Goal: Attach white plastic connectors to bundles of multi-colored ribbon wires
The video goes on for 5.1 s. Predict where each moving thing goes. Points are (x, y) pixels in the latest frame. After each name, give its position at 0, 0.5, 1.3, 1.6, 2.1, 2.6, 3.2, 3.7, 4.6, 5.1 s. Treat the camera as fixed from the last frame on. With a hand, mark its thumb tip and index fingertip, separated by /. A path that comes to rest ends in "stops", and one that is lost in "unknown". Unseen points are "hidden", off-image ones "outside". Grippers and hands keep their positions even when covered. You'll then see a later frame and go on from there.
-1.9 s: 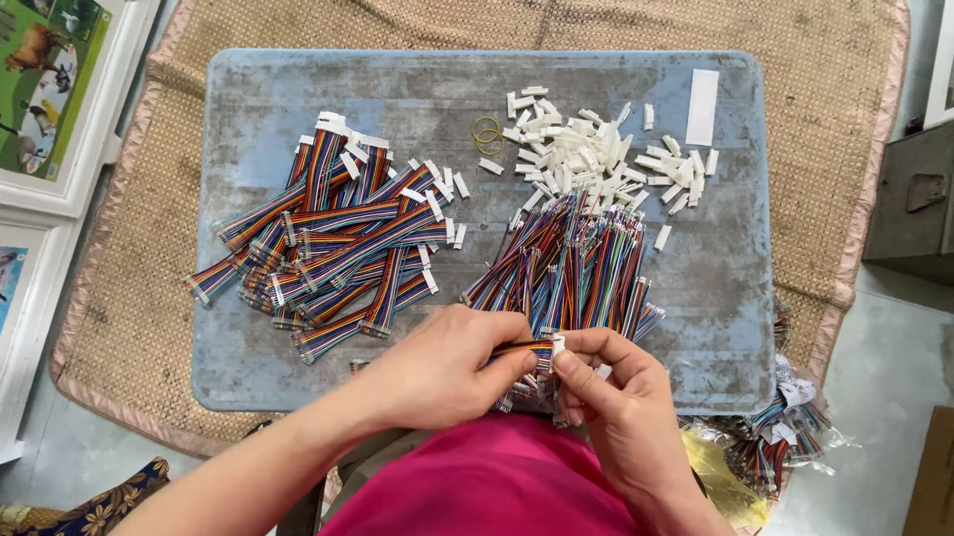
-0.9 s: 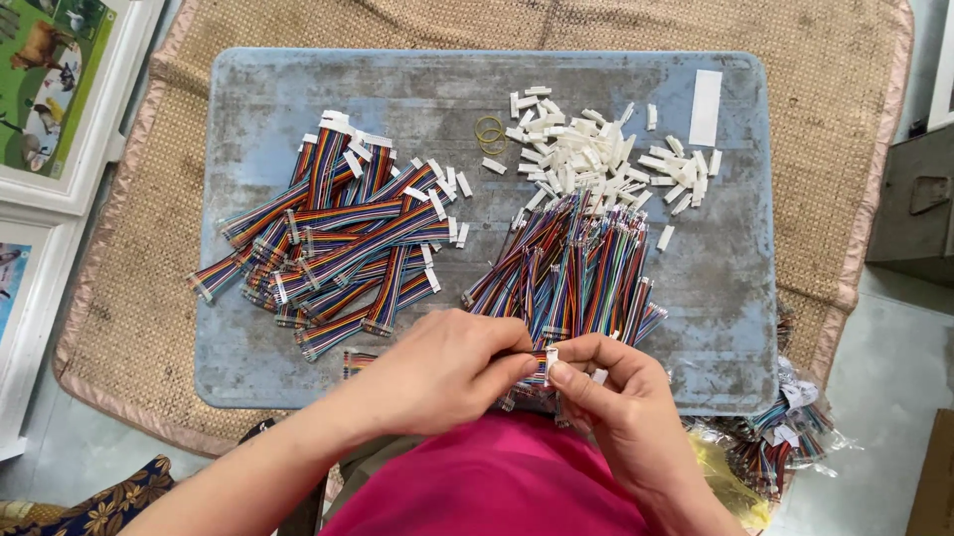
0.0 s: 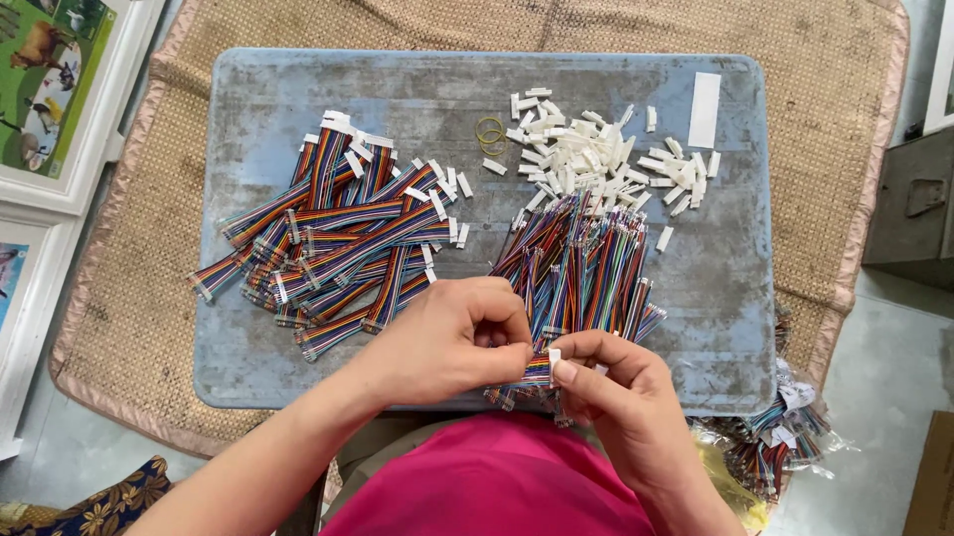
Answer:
rainbow ribbon cable with white connector: (459, 362) (467, 352) (380, 242) stops
rainbow ribbon cable: hidden hidden (605, 293) (602, 293) (602, 297) (618, 293) (552, 314) (540, 319) (526, 384) (530, 393)
left hand: (520, 357)/(514, 362) (529, 355)/(526, 354) (551, 344)/(547, 336) (570, 361)/(559, 358) (576, 368)/(562, 365) (602, 374)/(632, 353) (552, 255)/(572, 249) (545, 248)/(566, 248) (590, 357)/(579, 377) (592, 368)/(596, 379)
right hand: (558, 370)/(552, 360) (559, 358)/(556, 348) (563, 374)/(606, 384) (596, 361)/(603, 396) (595, 365)/(593, 386) (601, 384)/(608, 417) (567, 407)/(568, 427) (546, 418)/(549, 440) (617, 319)/(567, 330) (611, 321)/(578, 335)

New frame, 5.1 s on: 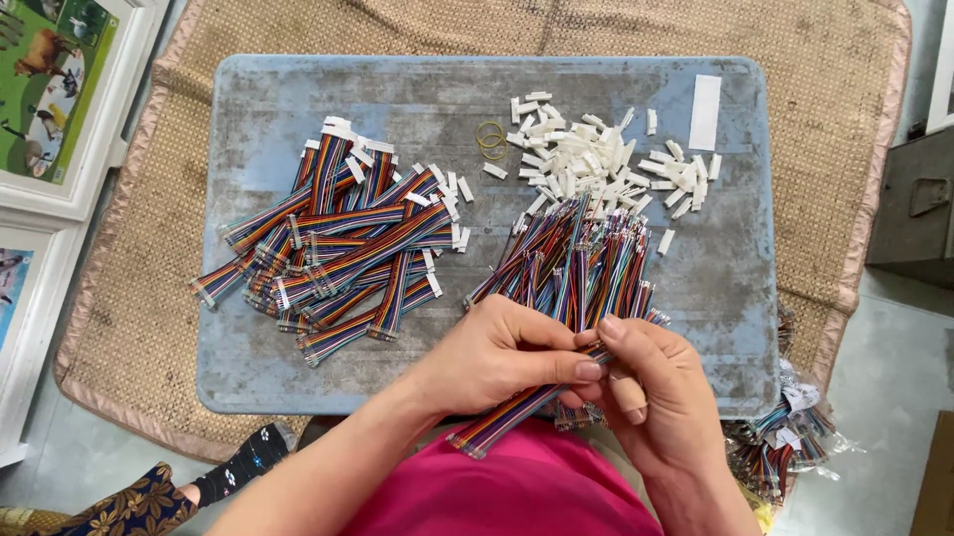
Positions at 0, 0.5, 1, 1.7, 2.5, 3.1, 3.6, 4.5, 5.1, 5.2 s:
rainbow ribbon cable: (531, 399) (521, 399) (518, 401) (508, 402) (493, 395) (483, 401) (481, 399) (477, 390) (454, 384) (453, 380)
white plastic connector: hidden hidden hidden hidden (570, 355) (577, 374) (578, 373) (574, 362) (556, 381) (555, 377)
left hand: (593, 374)/(598, 384) (586, 363)/(577, 379) (582, 368)/(578, 380) (584, 372)/(579, 388) (561, 387)/(564, 402) (551, 397)/(545, 412) (553, 393)/(544, 411) (561, 384)/(542, 401) (535, 395)/(513, 421) (536, 391)/(512, 414)
right hand: (612, 325)/(579, 339) (609, 327)/(567, 333) (611, 325)/(568, 335) (603, 343)/(567, 338) (580, 374)/(561, 335) (587, 390)/(568, 369) (587, 386)/(570, 366) (572, 374)/(573, 368) (555, 393)/(553, 382) (553, 389)/(552, 379)

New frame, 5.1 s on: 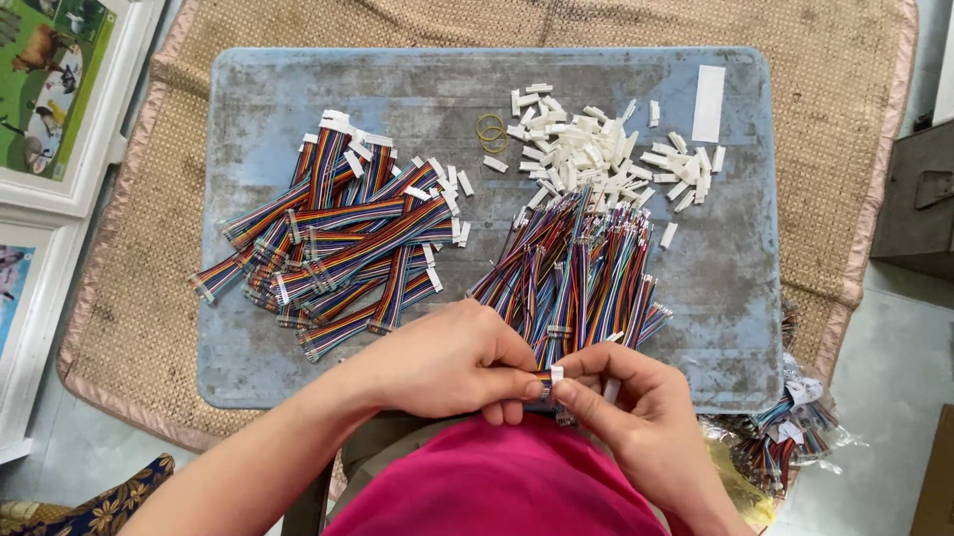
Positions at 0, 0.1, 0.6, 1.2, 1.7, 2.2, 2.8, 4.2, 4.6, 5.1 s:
rainbow ribbon cable: (455, 380) (454, 376) (461, 362) (375, 277) (431, 275) (411, 288) stops
rainbow ribbon cable: hidden hidden hidden hidden hidden hidden (595, 238) (535, 339) (531, 385) (521, 368)
white plastic connector: (558, 377) (557, 373) (562, 344) (447, 244) (490, 261) (480, 265) stops
handful of white plastic connectors: (687, 170) (687, 170) (687, 170) (687, 170) (683, 176) (701, 204) (696, 275) (618, 401) hidden hidden
left hand: (537, 391)/(514, 417) (538, 387)/(513, 410) (543, 360)/(519, 384) (431, 268)/(433, 232) (456, 281)/(464, 251) (594, 384)/(610, 345) (575, 249)/(586, 233) (568, 271)/(586, 274) (594, 347)/(592, 367) (579, 329)/(584, 342)
right hand: (557, 388)/(555, 378) (555, 385)/(554, 375) (562, 352)/(562, 350) (745, 205)/(748, 192) (656, 169)/(686, 173) (712, 143)/(704, 165) (695, 224)/(677, 203) (558, 407)/(539, 392) (621, 314)/(581, 312) (614, 301)/(572, 298)

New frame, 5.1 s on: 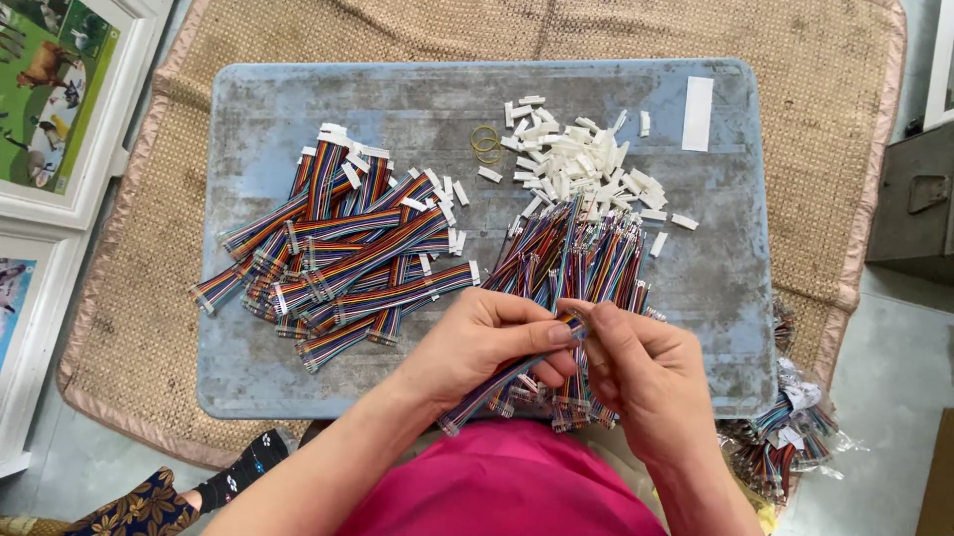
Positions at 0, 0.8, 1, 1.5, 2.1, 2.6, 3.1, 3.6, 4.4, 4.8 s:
rainbow ribbon cable: (511, 374) (495, 386) (496, 375) (488, 386) (489, 395) (481, 379) (475, 382) (470, 389) stops
white plastic connector: hidden (564, 351) (580, 351) (560, 344) (547, 350) (559, 356) (572, 365) (565, 373) (567, 384) (564, 382)
handful of white plastic connectors: hidden (608, 394) (609, 393) (604, 359) (600, 363) (595, 367) (606, 375) stops
left hand: (567, 335)/(573, 347) (555, 378)/(567, 384) (547, 368)/(562, 373) (552, 388)/(561, 397) (549, 399)/(564, 406) (549, 381)/(552, 397) (541, 384)/(547, 398) (539, 392)/(537, 406) (539, 400)/(539, 412) (541, 400)/(537, 414)
right hand: (601, 307)/(561, 304) (573, 356)/(573, 338) (573, 363)/(578, 339) (570, 342)/(564, 333) (560, 347)/(567, 344) (567, 369)/(554, 349) (582, 381)/(568, 360) (575, 390)/(562, 376) stops

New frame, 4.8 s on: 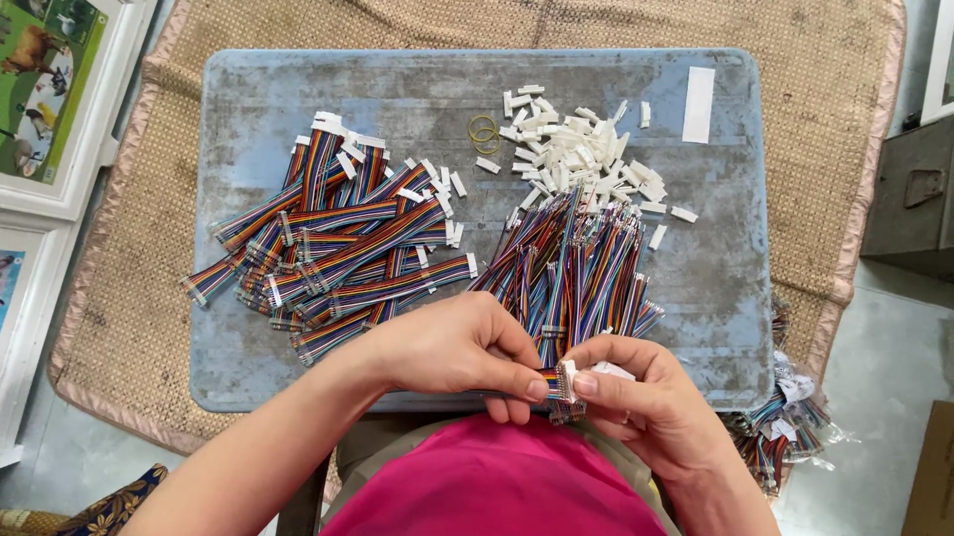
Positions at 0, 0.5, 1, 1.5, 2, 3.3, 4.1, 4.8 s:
rainbow ribbon cable: (474, 389) (474, 374) (447, 377) (464, 375) (460, 372) (462, 349) (394, 276) (394, 276)
white plastic connector: (568, 375) (569, 352) (545, 377) (559, 363) (559, 358) (558, 344) hidden hidden
handful of white plastic connectors: (611, 374) (620, 370) (594, 389) (611, 376) (605, 374) (599, 367) (628, 402) (656, 435)
left hand: (545, 394)/(541, 408) (550, 374)/(532, 395) (528, 393)/(495, 403) (531, 358)/(509, 383) (533, 368)/(505, 393) (536, 355)/(504, 366) (508, 304)/(509, 261) (621, 406)/(623, 362)
right hand: (579, 385)/(570, 373) (571, 365)/(576, 358) (542, 387)/(542, 383) (560, 374)/(560, 368) (556, 371)/(565, 368) (557, 354)/(563, 354) (659, 314)/(642, 301) (635, 400)/(630, 440)

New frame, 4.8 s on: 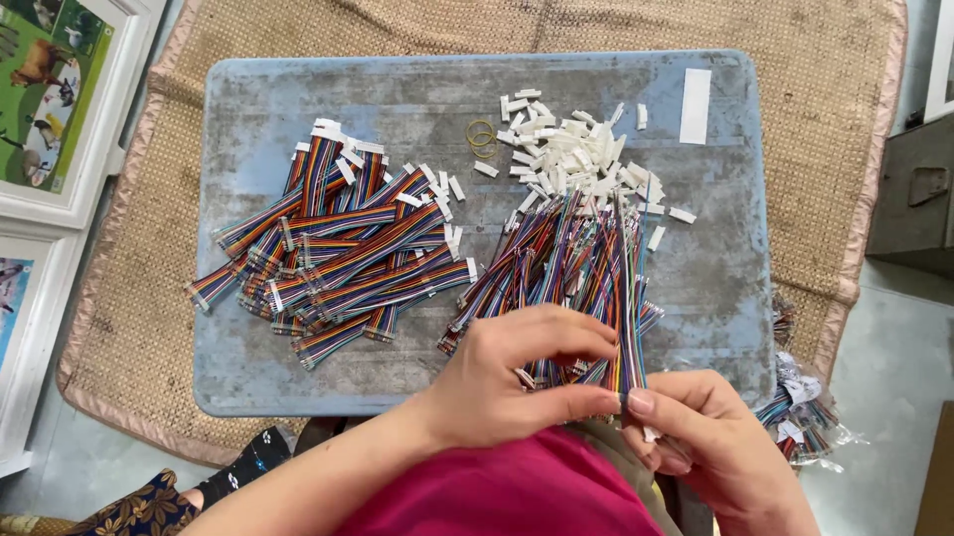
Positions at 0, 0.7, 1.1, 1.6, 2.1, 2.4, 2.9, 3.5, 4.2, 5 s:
rainbow ribbon cable: (628, 313) (644, 274) (595, 293) (571, 287) (527, 371) (520, 378) (523, 403) (518, 401) (515, 398) (505, 403)
handful of white plastic connectors: (651, 433) hidden hidden hidden hidden (645, 358) hidden hidden hidden (639, 358)
left hand: (612, 403)/(614, 360) (594, 369)/(620, 330) (606, 357)/(624, 349) (589, 311)/(604, 317) (594, 326)/(597, 340) (592, 333)/(581, 357) (589, 363)/(591, 373) (586, 359)/(573, 380) (579, 359)/(583, 368) (580, 364)/(581, 382)
right hand: (630, 399)/(626, 438) (607, 386)/(633, 425) (581, 381)/(589, 413) (567, 391)/(582, 427) (629, 310)/(600, 309) (667, 291)/(599, 298) (596, 319)/(580, 316) (610, 317)/(574, 323) (607, 319)/(577, 327) (593, 329)/(565, 327)

